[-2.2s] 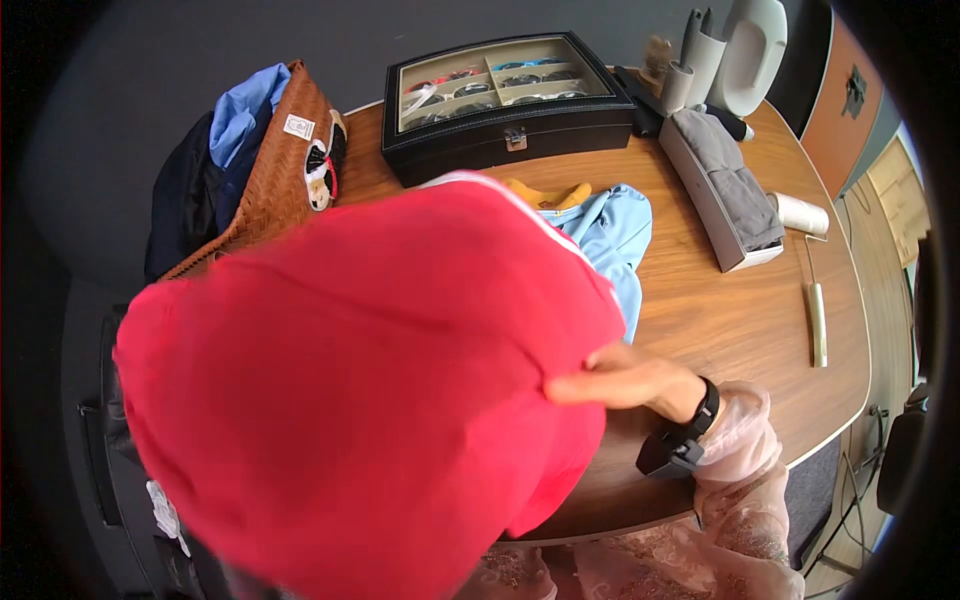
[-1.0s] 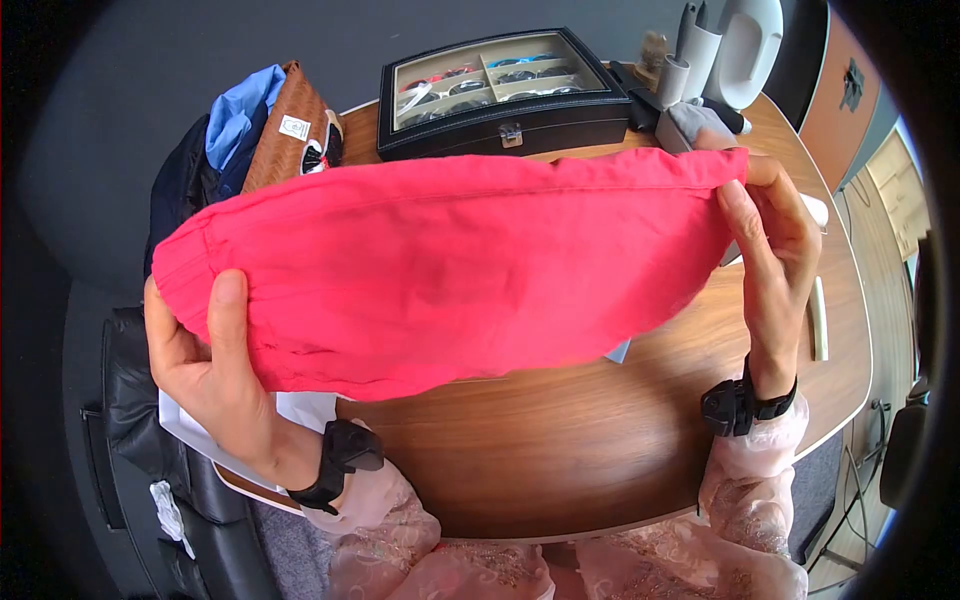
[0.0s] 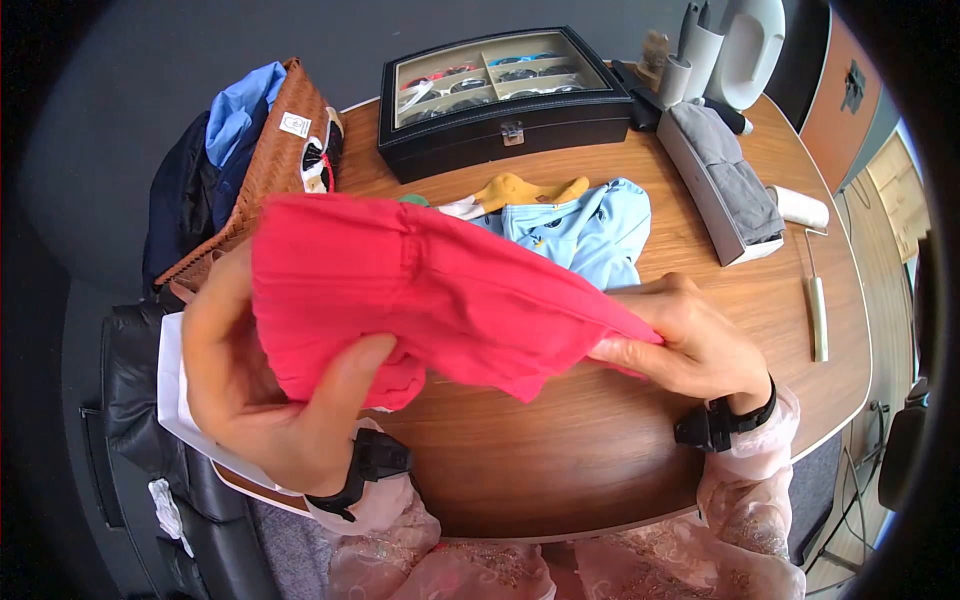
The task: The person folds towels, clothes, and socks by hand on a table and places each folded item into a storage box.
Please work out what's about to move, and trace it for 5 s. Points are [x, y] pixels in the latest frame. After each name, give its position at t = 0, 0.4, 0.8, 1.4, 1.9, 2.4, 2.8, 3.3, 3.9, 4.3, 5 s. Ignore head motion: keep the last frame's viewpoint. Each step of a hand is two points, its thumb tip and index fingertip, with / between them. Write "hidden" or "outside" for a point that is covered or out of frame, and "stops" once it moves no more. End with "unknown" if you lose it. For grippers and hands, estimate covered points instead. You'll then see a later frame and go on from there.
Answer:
red shorts: [435, 297] [506, 351] [593, 357] [597, 307] [584, 271] [535, 274] [562, 240] [574, 285] [544, 278] [589, 255] [575, 252]
left hand: [382, 347]/[267, 246] [352, 328]/[260, 182] [358, 382]/[425, 183] [405, 321]/[464, 233] [466, 261]/[401, 152] [390, 263]/[343, 175] [437, 281]/[397, 190] [435, 277]/[409, 250] [330, 238]/[351, 218] [365, 273]/[409, 214] [504, 334]/[494, 224]
right hand: [597, 361]/[576, 323] [687, 442]/[648, 418] [755, 297]/[704, 262] [768, 207]/[705, 171] [768, 197]/[705, 171] [669, 281]/[658, 230] [690, 229]/[698, 186] [744, 206]/[726, 183] [651, 337]/[706, 130] [746, 272]/[762, 99] [690, 290]/[743, 103]

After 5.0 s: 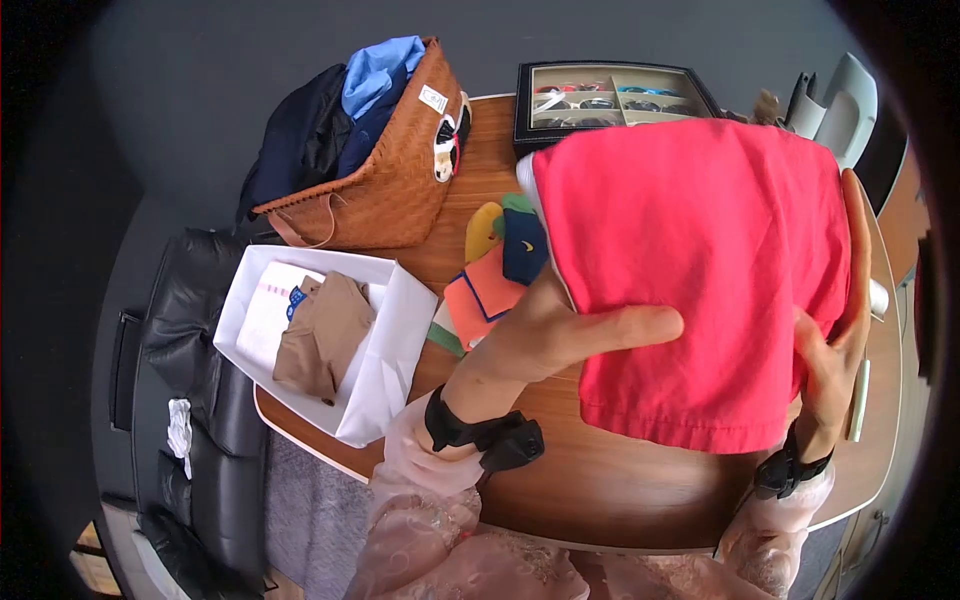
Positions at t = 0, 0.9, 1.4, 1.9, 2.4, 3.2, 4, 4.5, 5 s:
red shorts: [690, 277] [274, 303] [346, 326] stops
light blue patterned skirt: [663, 286] [663, 286] [663, 286] [663, 286] [663, 286] [663, 286] [667, 357] [656, 383] [653, 426]
left hand: [660, 319]/[661, 232] [230, 336]/[219, 312] [272, 338]/[241, 320] [337, 373]/[325, 339] [645, 384]/[663, 346] [629, 274]/[630, 233] [645, 402]/[643, 393] [648, 346]/[648, 332] [674, 371]/[681, 347]
right hand: [785, 319]/[839, 186] [817, 283]/[837, 193] [810, 308]/[830, 208] unknown

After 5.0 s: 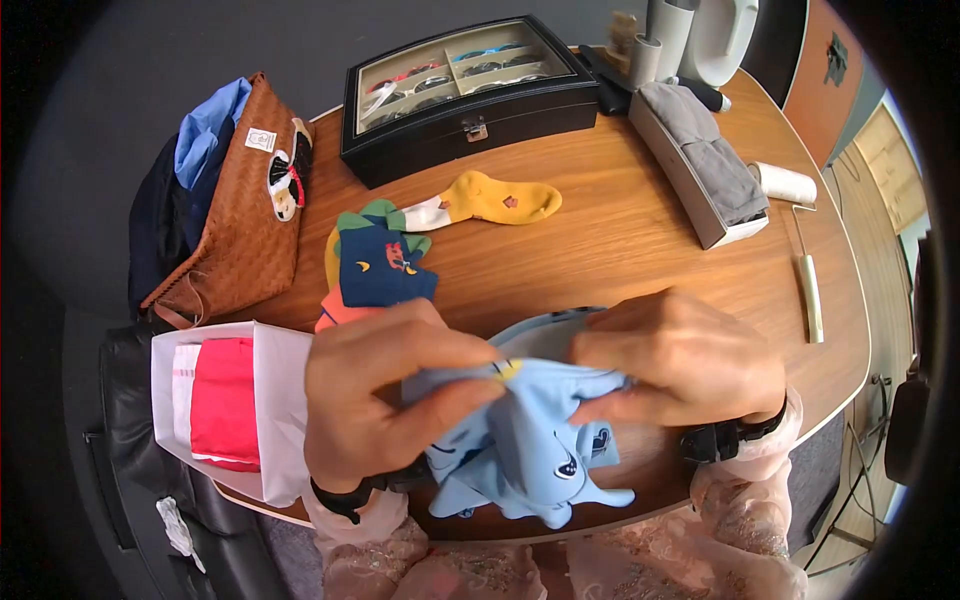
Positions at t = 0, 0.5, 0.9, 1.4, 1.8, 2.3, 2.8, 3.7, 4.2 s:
light blue patterned skirt: [533, 427] [548, 368] [533, 398] [533, 414] [531, 306] [557, 307] [516, 379] [483, 300] [495, 309]
left hand: [495, 388]/[491, 360] [451, 351]/[414, 348] [483, 446]/[452, 411] [455, 378]/[448, 359] [285, 262]/[277, 255] [561, 428]/[567, 370] [441, 349]/[415, 323] [359, 274]/[332, 267] [419, 336]/[388, 331]
right hand: [596, 418]/[586, 370] [655, 377]/[684, 317] [675, 473]/[674, 442] [661, 483]/[649, 461] [637, 316]/[656, 290] [610, 404]/[621, 372] [636, 437]/[641, 396] [643, 264]/[661, 240] [631, 309]/[616, 250]

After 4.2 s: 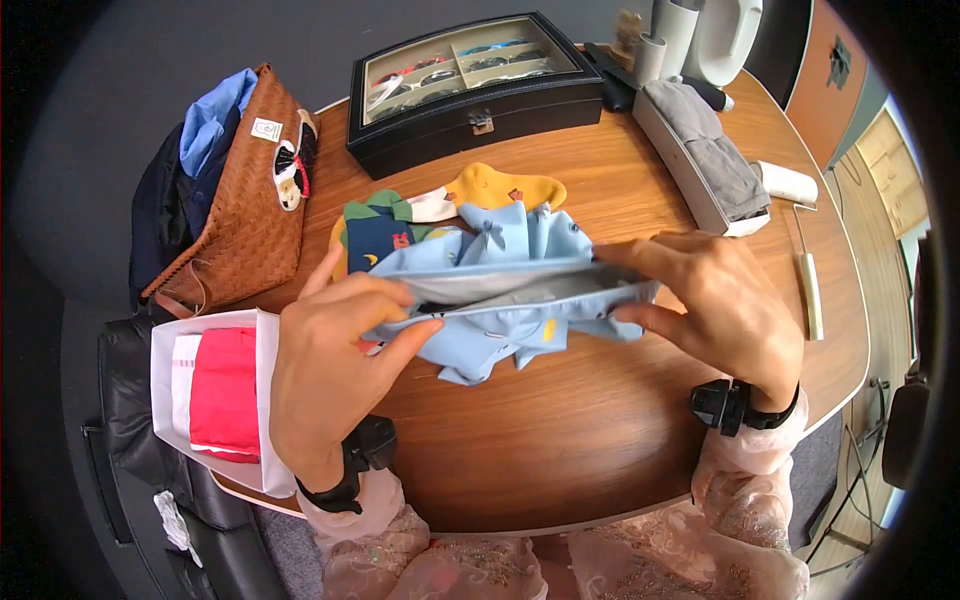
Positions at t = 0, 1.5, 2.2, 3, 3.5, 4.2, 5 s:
light blue patterned skirt: [502, 297] [536, 312] [542, 314] [530, 331] [567, 341] [549, 274] [576, 299]
left hand: [428, 321]/[396, 316] [495, 370]/[464, 346] [495, 340]/[470, 323] [453, 288]/[449, 247] [522, 324]/[511, 207] [515, 345]/[517, 230] [536, 311]/[542, 261]
right hand: [638, 297]/[624, 239] [627, 316]/[636, 301] [636, 289]/[635, 266] [642, 273]/[688, 243] [563, 367]/[592, 329] [582, 325]/[575, 248] [727, 296]/[649, 108]

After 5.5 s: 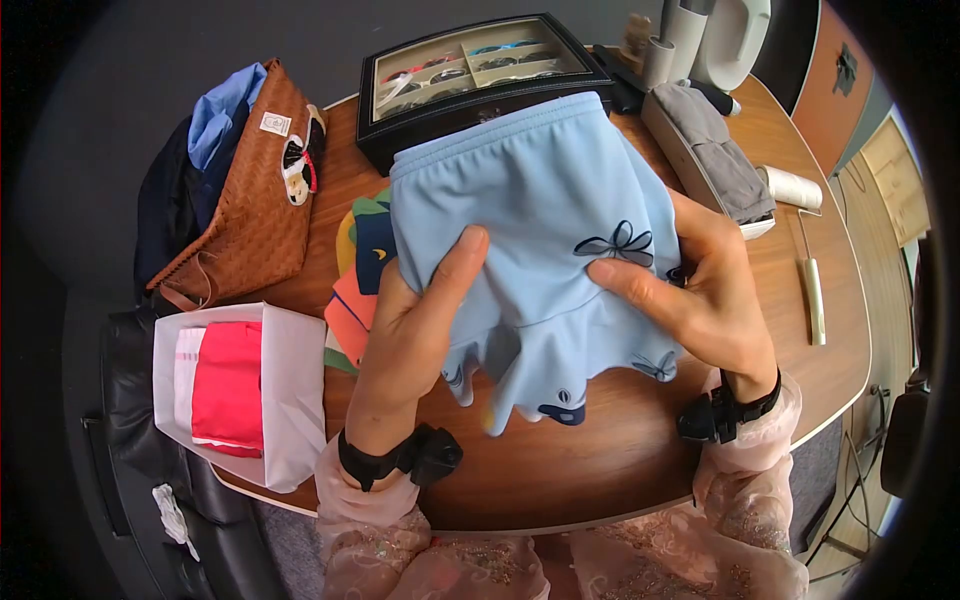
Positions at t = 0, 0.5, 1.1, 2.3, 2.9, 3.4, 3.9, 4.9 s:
light blue patterned skirt: [533, 255] [544, 265] [514, 271] [540, 316] [557, 280] [553, 340] [535, 326] [490, 312]
left hand: [467, 235]/[487, 213] [522, 285]/[512, 252] [454, 256]/[437, 205] [515, 315]/[539, 264] [498, 295]/[458, 268] [519, 349]/[511, 296] [494, 337]/[484, 307] [440, 290]/[433, 228]
right hand: [599, 289]/[593, 207] [628, 257]/[617, 179] [593, 313]/[585, 225] [624, 281]/[582, 260] [613, 269]/[603, 237] [584, 342]/[582, 310] [603, 319]/[597, 286] [569, 317]/[571, 279]

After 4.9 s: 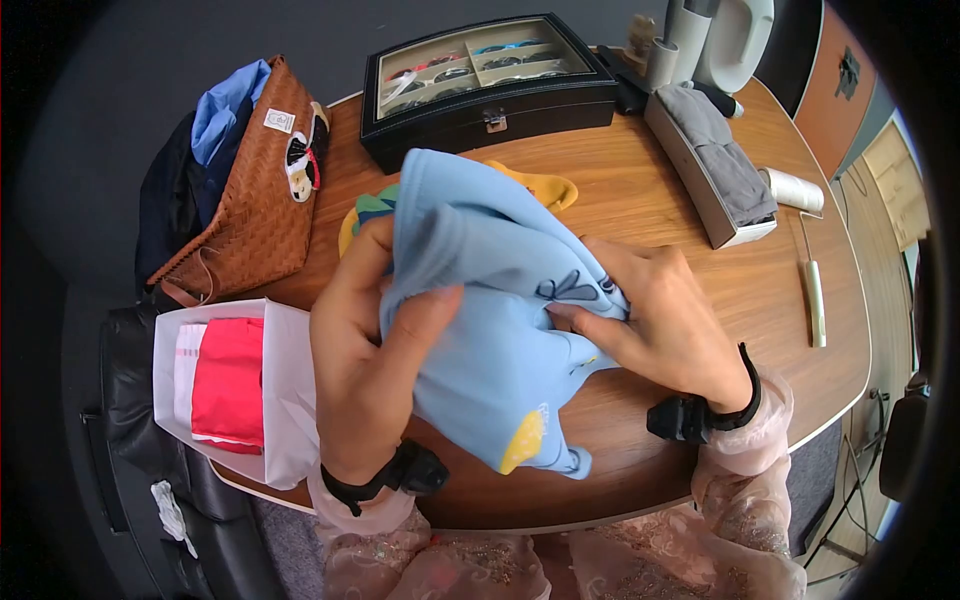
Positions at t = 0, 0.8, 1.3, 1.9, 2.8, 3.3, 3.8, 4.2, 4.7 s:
light blue patterned skirt: [495, 307] [522, 271] [587, 320] [585, 302] [188, 386] [225, 384] [224, 381] [210, 385] [228, 380]
left hand: [445, 284]/[439, 223] [437, 262]/[399, 167] [572, 416]/[561, 225] [565, 392]/[541, 327] [158, 387]/[164, 378] [217, 386]/[204, 381] [227, 385]/[198, 368] [199, 394]/[189, 356] [207, 387]/[196, 342]
right hand: [573, 314]/[576, 276] [562, 340]/[551, 257] [598, 357]/[578, 316] [613, 408]/[598, 290] [647, 364]/[613, 227] [657, 367]/[618, 237] [666, 365]/[624, 242] [650, 369]/[610, 263] [647, 367]/[613, 277]

